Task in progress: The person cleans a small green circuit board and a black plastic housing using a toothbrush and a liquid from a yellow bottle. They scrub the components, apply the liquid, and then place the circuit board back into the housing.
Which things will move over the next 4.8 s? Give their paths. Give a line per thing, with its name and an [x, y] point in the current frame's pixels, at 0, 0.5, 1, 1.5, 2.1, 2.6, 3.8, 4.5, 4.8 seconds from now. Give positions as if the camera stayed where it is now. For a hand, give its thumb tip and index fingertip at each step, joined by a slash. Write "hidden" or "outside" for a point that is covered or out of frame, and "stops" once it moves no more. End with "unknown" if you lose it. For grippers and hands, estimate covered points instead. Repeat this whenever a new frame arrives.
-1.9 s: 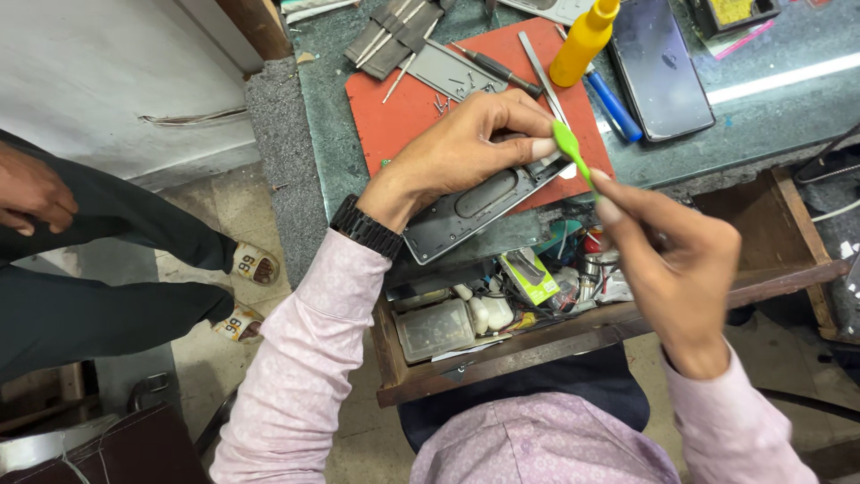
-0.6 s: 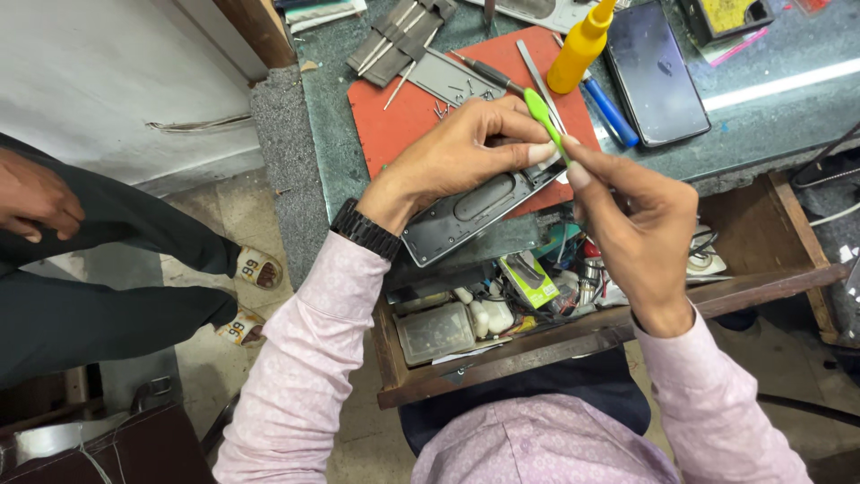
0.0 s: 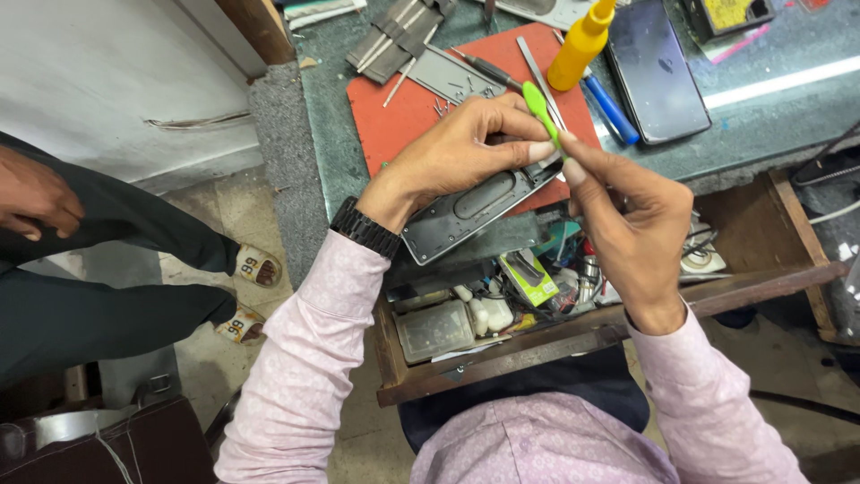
green and purple toothbrush: [559, 145] [564, 158] [574, 170] [583, 184] [605, 194] [657, 183] [684, 239] [673, 189] [675, 188]
yellow squeeze bottle: [579, 48] [579, 48] [579, 48] [579, 48] [579, 48] [579, 48] [579, 48] [609, 33] outside
black plastic housing: [484, 202] [485, 208] [485, 204] [485, 204] [485, 206] [479, 213] [499, 193] [492, 184] [492, 184]
left hand: [549, 157]/[559, 152] [546, 157]/[557, 152] [545, 159]/[556, 154] [546, 158]/[557, 153] [545, 158]/[558, 155] [550, 171]/[567, 154] [497, 194]/[520, 131] [595, 55]/outside [606, 12]/outside
right hand: [575, 176]/[575, 142] [576, 181]/[574, 148] [586, 194]/[582, 165] [596, 204]/[594, 171] [621, 204]/[624, 168] [656, 196]/[652, 176] [702, 250]/[673, 219] [688, 191]/[654, 176] [689, 188]/[652, 171]

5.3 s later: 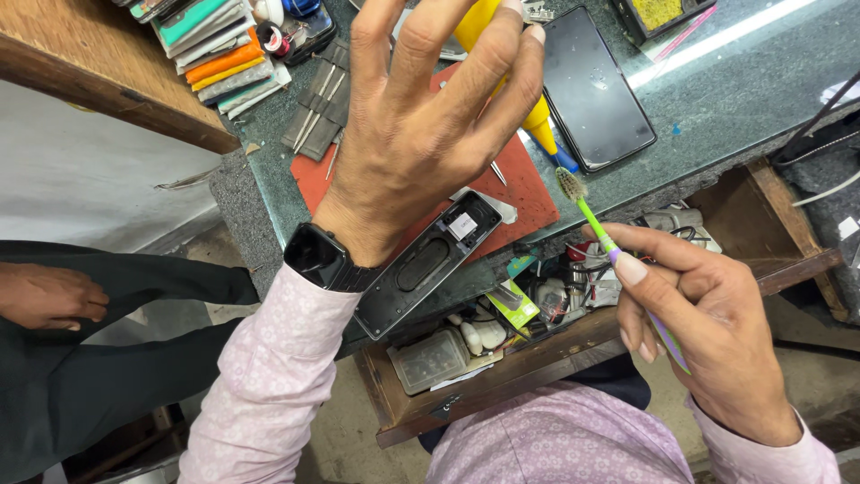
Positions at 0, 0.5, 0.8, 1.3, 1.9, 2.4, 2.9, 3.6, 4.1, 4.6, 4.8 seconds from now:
green and purple toothbrush: [617, 258] [615, 259] [616, 259] [644, 251] [641, 261] [633, 272] [631, 271] [599, 270] [543, 254] [540, 257] [527, 245]
yellow squeeze bottle: [505, 60] [501, 57] [500, 63] [472, 56] [476, 73] stops
left hand: [479, 88]/[507, 46] [468, 82]/[495, 48] [471, 89]/[496, 45] [487, 82]/[461, 38] [458, 139]/[440, 108] [457, 247]/[446, 226] [473, 216]/[467, 204] [470, 230]/[475, 147] [471, 225]/[456, 125] [470, 225]/[436, 109] [469, 225]/[436, 108]
right hand: [631, 269]/[602, 232] [629, 270]/[599, 235] [633, 270]/[603, 235] [658, 263]/[626, 228] [651, 275]/[629, 236] [644, 288]/[620, 249] [640, 286]/[617, 245] [608, 287]/[590, 243] [557, 283]/[544, 241] [552, 277]/[531, 239] [546, 271]/[529, 234]

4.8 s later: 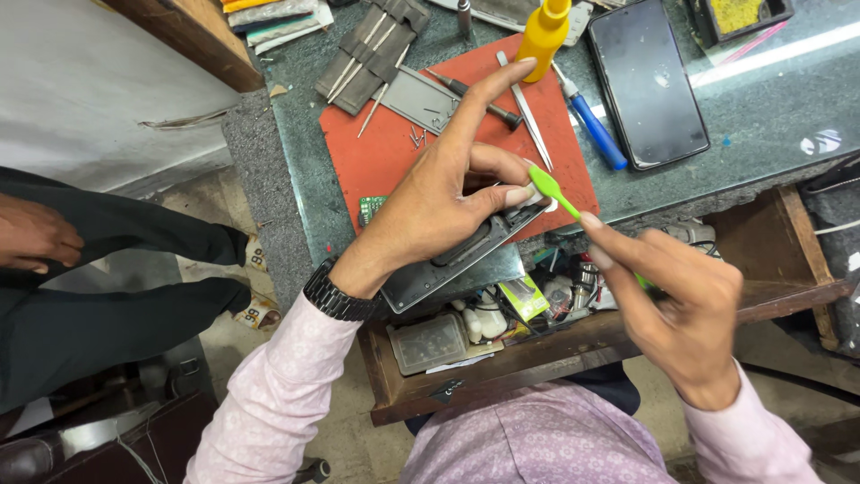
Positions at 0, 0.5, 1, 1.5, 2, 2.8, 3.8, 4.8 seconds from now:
green and purple toothbrush: [586, 223] [619, 244] [601, 253] [590, 242] [565, 218] [572, 215] [631, 260] [594, 243]
left hand: [525, 194]/[517, 61] [524, 193]/[503, 62] [524, 195]/[499, 60] [524, 195]/[499, 57] [518, 194]/[498, 61] [517, 196]/[498, 59] stops
right hand: [598, 253]/[594, 211] [623, 268]/[625, 232] [613, 277]/[610, 237] [600, 265]/[597, 226] [581, 249]/[577, 213] [586, 243]/[582, 206] [633, 280]/[639, 242] [603, 261]/[598, 222]

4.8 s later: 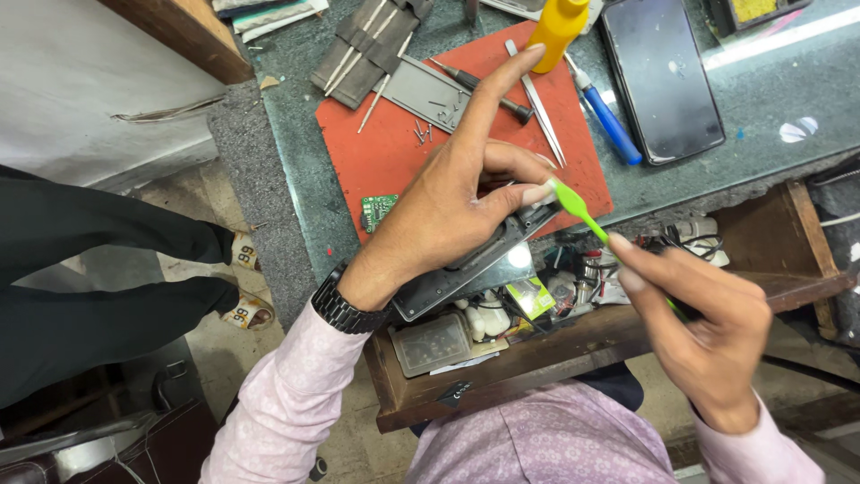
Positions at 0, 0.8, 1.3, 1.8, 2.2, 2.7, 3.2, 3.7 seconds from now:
green and purple toothbrush: [613, 246] [606, 240] [630, 260] [609, 224] [602, 254] [599, 228] [610, 249] [605, 249]
left hand: [545, 193]/[523, 51] [542, 194]/[525, 48] [538, 194]/[522, 54] [532, 188]/[505, 51] [539, 189]/[503, 49] [538, 196]/[497, 51] [547, 197]/[504, 44] [543, 194]/[501, 43]
right hand: [621, 264]/[618, 224] [622, 263]/[617, 227] [636, 286]/[640, 248] [619, 246]/[621, 211] [617, 273]/[614, 241] [606, 253]/[608, 219] [621, 272]/[624, 242] [612, 268]/[612, 233]

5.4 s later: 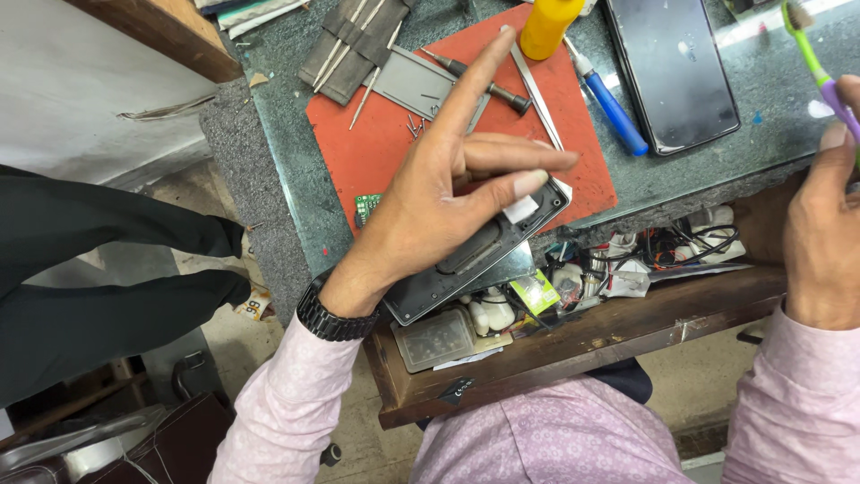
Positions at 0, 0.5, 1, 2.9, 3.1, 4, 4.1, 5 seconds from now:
green and purple toothbrush: hidden hidden hidden hidden [690, 241] [789, 118] [800, 104] [767, 81]
black plastic housing: [473, 250] [473, 250] [473, 250] [478, 246] [471, 248] [458, 266] stops
small green circuit board: [368, 210] [368, 210] [368, 210] [368, 210] [368, 210] [368, 210] [368, 210] [407, 199]
left hand: [539, 182]/[490, 39] [386, 184]/[309, 100] [460, 291]/[398, 195] [495, 277]/[458, 198] [495, 278]/[450, 198] [394, 241]/[346, 191] [395, 240]/[348, 193] [387, 208]/[428, 173]

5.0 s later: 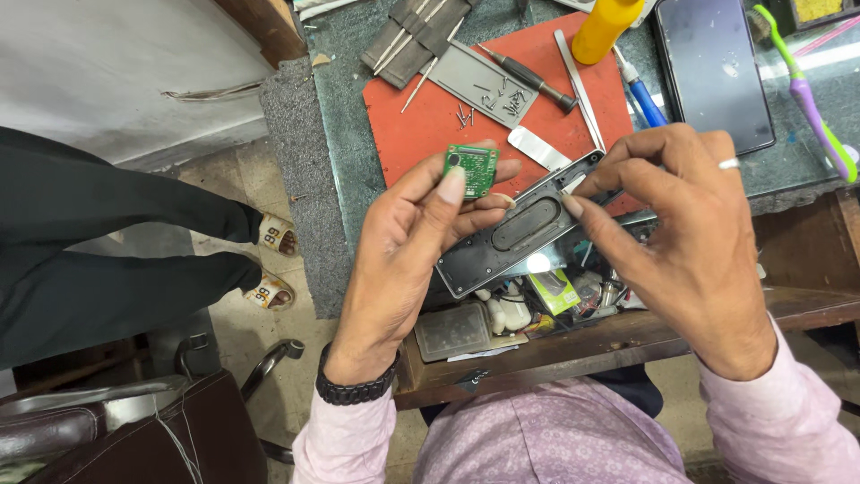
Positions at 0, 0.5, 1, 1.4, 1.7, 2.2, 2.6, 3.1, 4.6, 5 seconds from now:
black plastic housing: [527, 225] [527, 225] [527, 225] [543, 227] [548, 229] [552, 224] [566, 228] [573, 218] [548, 218] [546, 218]
small green circuit board: [470, 172] [557, 175] [652, 165] [669, 166] [684, 156] [656, 170] [653, 174] [649, 175] [627, 177] [626, 178]
left hand: [452, 179]/[486, 154] [549, 173]/[575, 133] [627, 164]/[635, 78] [578, 201]/[572, 176] [611, 188]/[601, 166] [605, 191]/[631, 137] [615, 196]/[599, 165] [603, 213]/[604, 170] [595, 212]/[589, 174] [594, 215]/[590, 175]
right hand: [574, 210]/[589, 184] [625, 178]/[628, 155] [647, 187]/[670, 109] [668, 170]/[679, 129] [692, 159]/[693, 119] [661, 174]/[661, 132] [657, 174]/[654, 132] [647, 177]/[649, 136] [631, 177]/[634, 140] [631, 177]/[634, 143]

